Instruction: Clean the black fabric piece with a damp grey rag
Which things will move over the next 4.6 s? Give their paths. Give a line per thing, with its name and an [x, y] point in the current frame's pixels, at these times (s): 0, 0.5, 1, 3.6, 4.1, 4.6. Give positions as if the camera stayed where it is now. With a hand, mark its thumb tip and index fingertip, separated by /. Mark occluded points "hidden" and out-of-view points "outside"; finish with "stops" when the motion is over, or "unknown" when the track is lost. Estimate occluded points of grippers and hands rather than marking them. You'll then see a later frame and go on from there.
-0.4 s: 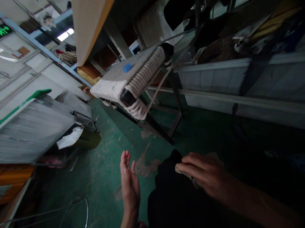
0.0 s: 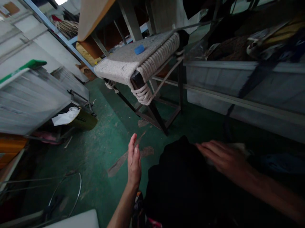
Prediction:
grey rag: [231, 153] [255, 174] outside [252, 196] outside outside
blue plastic water bottle: [284, 165] [284, 165] [284, 165] [284, 165] [284, 165] outside
left hand: [134, 148]/[134, 136] [149, 165]/[144, 151] [194, 211]/[187, 188] [162, 194]/[164, 182] [242, 144]/[238, 122] outside
right hand: [217, 157]/[199, 152] [252, 169]/[235, 160] [295, 184]/[272, 175] [227, 216]/[215, 221] outside outside

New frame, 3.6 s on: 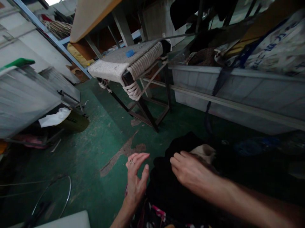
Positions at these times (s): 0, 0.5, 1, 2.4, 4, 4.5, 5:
grey rag: [204, 156] outside outside outside outside outside outside
blue plastic water bottle: [255, 146] [255, 146] [263, 137] [250, 120] [276, 133] [271, 133] outside
left hand: [145, 166]/[147, 158] [195, 119]/[194, 106] [278, 151]/[261, 123] [264, 131]/[284, 120] [282, 142]/[278, 126] [278, 143]/[260, 123] [269, 156]/[277, 152]
right hand: [189, 171]/[182, 177] outside/[299, 139] outside [289, 138]/[289, 138] outside/[302, 127] outside/[303, 124] outside

